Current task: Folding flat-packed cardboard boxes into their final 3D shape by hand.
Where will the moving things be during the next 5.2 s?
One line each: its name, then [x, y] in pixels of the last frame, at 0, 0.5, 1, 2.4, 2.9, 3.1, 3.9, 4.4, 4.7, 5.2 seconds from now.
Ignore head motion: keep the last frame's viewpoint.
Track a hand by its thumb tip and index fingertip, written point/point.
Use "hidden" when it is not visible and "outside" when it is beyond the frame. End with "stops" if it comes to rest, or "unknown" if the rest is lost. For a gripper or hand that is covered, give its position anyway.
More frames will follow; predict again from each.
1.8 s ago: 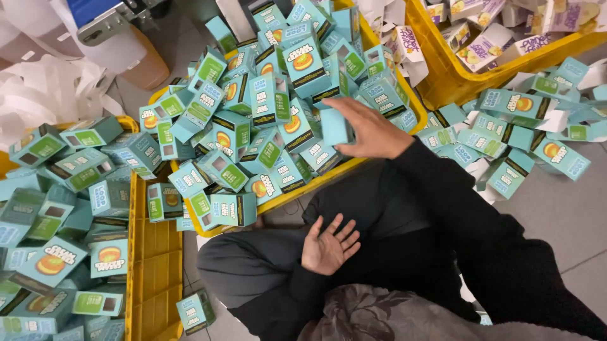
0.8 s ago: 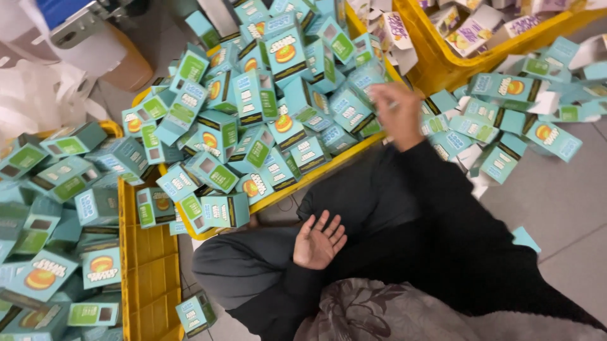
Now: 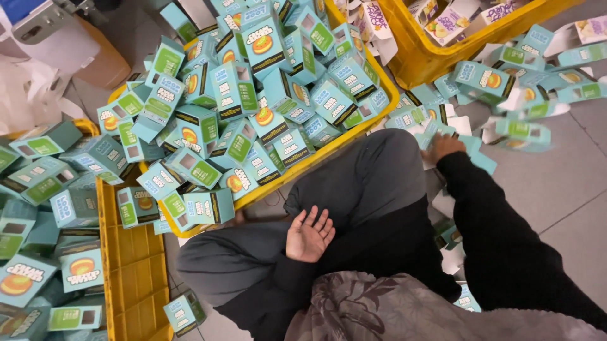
teal printed cardboard box: [465, 150] [403, 86] [281, 185] [291, 185] [287, 215] [292, 222] [283, 223] [287, 226] [287, 228] [282, 229]
left hand: [304, 211]/[315, 209] [291, 217]/[276, 190] [318, 222]/[308, 180] [232, 205]/[279, 187] [301, 224]/[262, 189] [300, 227]/[267, 201] [316, 233]/[261, 203] [315, 234]/[257, 207] [315, 233]/[255, 207] [313, 232]/[248, 208]
right hand: [419, 150]/[439, 140] [428, 88]/[432, 106] [296, 179]/[279, 170] [304, 190]/[292, 161] [293, 206]/[283, 172] [296, 207]/[295, 195] [282, 211]/[296, 206] [287, 194]/[286, 193] [283, 199]/[281, 195] [284, 204]/[276, 200]

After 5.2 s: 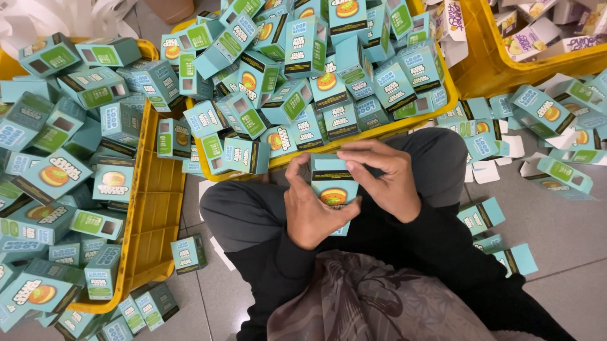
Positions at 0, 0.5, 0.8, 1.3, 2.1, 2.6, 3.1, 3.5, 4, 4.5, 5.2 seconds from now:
teal printed cardboard box: [334, 188] [337, 189] [338, 189] [338, 191] [337, 188] [347, 185] [371, 129] [374, 128] [373, 135] [362, 148] [298, 159]
white cardboard insert: hidden hidden hidden hidden hidden hidden hidden hidden hidden [223, 233] [332, 184]
left hand: [359, 199]/[303, 159] [359, 202]/[308, 160] [359, 203]/[311, 159] [361, 206]/[307, 153] [367, 197]/[318, 174] [237, 205]/[212, 192] [235, 251]/[231, 242] [225, 253]/[221, 250] [212, 248]/[212, 251] [227, 244]/[229, 251] [325, 189]/[321, 186]
right hand: [346, 162]/[340, 156] [350, 164]/[344, 158] [363, 163]/[347, 156] [369, 168]/[343, 159] [351, 182]/[345, 169] [367, 149]/[371, 122] [377, 140]/[359, 139] [382, 136]/[361, 139] [376, 151]/[356, 141] [374, 149]/[356, 147] [378, 157]/[356, 148]

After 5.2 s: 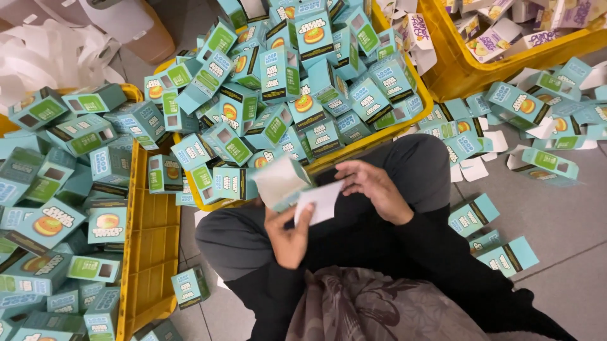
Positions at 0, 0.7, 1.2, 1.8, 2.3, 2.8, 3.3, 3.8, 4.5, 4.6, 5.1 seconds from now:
teal printed cardboard box: [283, 183] [298, 159] [297, 161] [308, 173] [314, 178] [316, 178] [310, 178] [312, 174] [293, 173] [292, 171] [284, 171]
white cardboard insert: [319, 203] [331, 194] [329, 193] [354, 162] [340, 179] hidden hidden hidden [307, 171] [328, 156] [322, 176]
left hand: [312, 209]/[308, 206] [304, 186]/[306, 215] [306, 189]/[317, 208] [312, 192]/[313, 206] [299, 192]/[288, 176] [302, 185]/[294, 176] [298, 187]/[289, 177] [298, 186]/[287, 171] [292, 184]/[272, 173] [295, 183]/[271, 172] [300, 182]/[271, 173]
right hand: [358, 173]/[338, 166] [344, 177]/[336, 180] [337, 201]/[332, 175] [361, 180]/[364, 154] [342, 185]/[329, 174] [329, 187]/[328, 196] [326, 174]/[336, 195] [325, 174]/[336, 192] [330, 158]/[326, 158] [353, 150]/[352, 150] [339, 178]/[340, 160]

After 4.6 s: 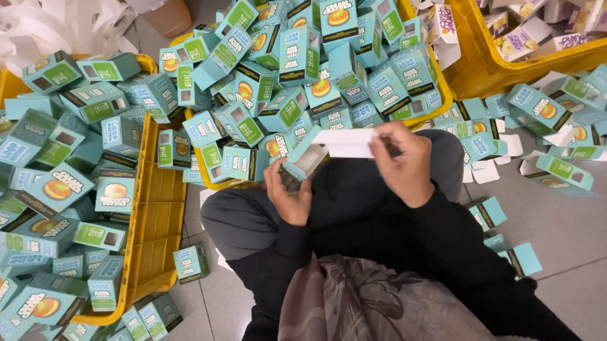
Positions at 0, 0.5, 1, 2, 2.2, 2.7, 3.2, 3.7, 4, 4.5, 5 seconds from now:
teal printed cardboard box: [305, 157] [298, 156] [308, 158] [302, 160] [303, 160] [310, 167] [333, 178] [337, 213] [333, 196] [333, 180] [339, 179]
white cardboard insert: [346, 143] [338, 163] [331, 165] hidden hidden hidden [333, 170] hidden hidden hidden hidden
left hand: [308, 170]/[285, 156] [313, 169]/[284, 157] [307, 169]/[289, 157] [306, 166]/[284, 160] [301, 166]/[281, 160] [309, 170]/[290, 164] [351, 217]/[291, 173] [332, 213]/[328, 194] [330, 204]/[304, 172] [360, 205]/[301, 162] [358, 198]/[313, 157]
right hand: [373, 139]/[372, 139] [355, 167]/[358, 149] [346, 173]/[328, 155] [316, 156]/[312, 160] [310, 164]/[316, 177] [319, 170]/[329, 190] [355, 198]/[355, 151] [340, 196]/[349, 193] [339, 185]/[352, 180] [339, 178]/[368, 130] [346, 163]/[344, 155]

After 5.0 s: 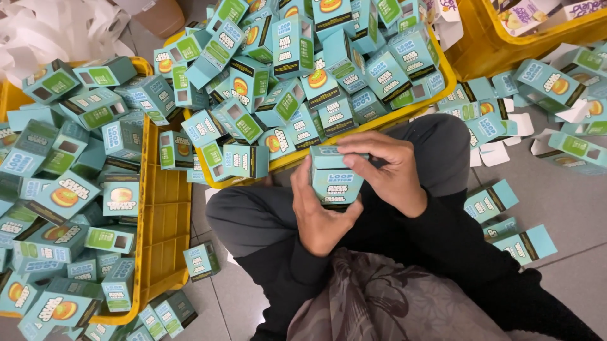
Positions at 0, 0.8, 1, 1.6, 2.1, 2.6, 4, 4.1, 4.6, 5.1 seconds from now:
teal printed cardboard box: [337, 175] [328, 175] [334, 182] [339, 180] [343, 171] [374, 138] [444, 55] [445, 57] [326, 189] outside
left hand: [358, 193]/[308, 153] [360, 192]/[290, 154] [368, 207]/[297, 149] [370, 201]/[316, 163] [371, 193]/[317, 161] [383, 184]/[305, 148] [307, 215]/[303, 234] [309, 216]/[302, 233] [343, 212]/[311, 177] [246, 230]/[252, 238]
right hand: [342, 159]/[340, 150] [333, 178]/[330, 144] [341, 183]/[338, 154] [344, 179]/[342, 156] [350, 169]/[359, 150] [382, 146]/[426, 107] [479, 49]/[454, 37] [482, 48]/[450, 44] [337, 177]/[324, 167] [406, 7]/outside

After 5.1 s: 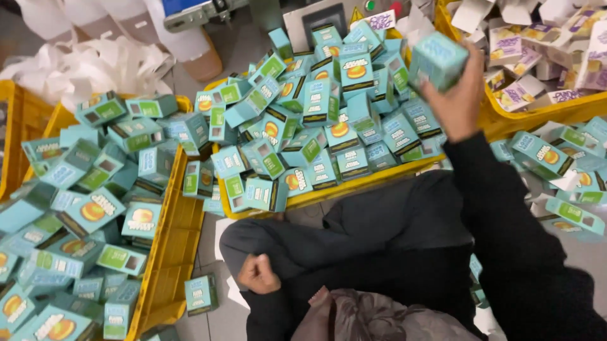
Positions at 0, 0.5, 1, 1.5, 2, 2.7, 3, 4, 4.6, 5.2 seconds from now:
teal printed cardboard box: [437, 62] [404, 82] stops
teal printed cardboard box: hidden hidden hidden [487, 184] [586, 112] [386, 187] [369, 188] [367, 202] [366, 215] [373, 231]
teal printed cardboard box: hidden hidden hidden hidden [583, 164] [514, 184] [528, 195] [494, 214] stops
left hand: [261, 257]/[266, 266] [278, 247]/[279, 258] [276, 242]/[277, 254] [278, 243]/[281, 260] [295, 238]/[297, 231] [373, 197]/[375, 192] [354, 195]/[362, 191] [369, 216]/[354, 186] [378, 217]/[342, 179] [376, 228]/[358, 212]
right hand: [427, 82]/[460, 42] [427, 78]/[436, 66] [473, 204]/[497, 189] [498, 181]/[518, 186] outside [590, 167]/[594, 161] [590, 191]/[592, 185] [394, 209]/[382, 175] [379, 211]/[376, 180] [382, 222]/[388, 191]

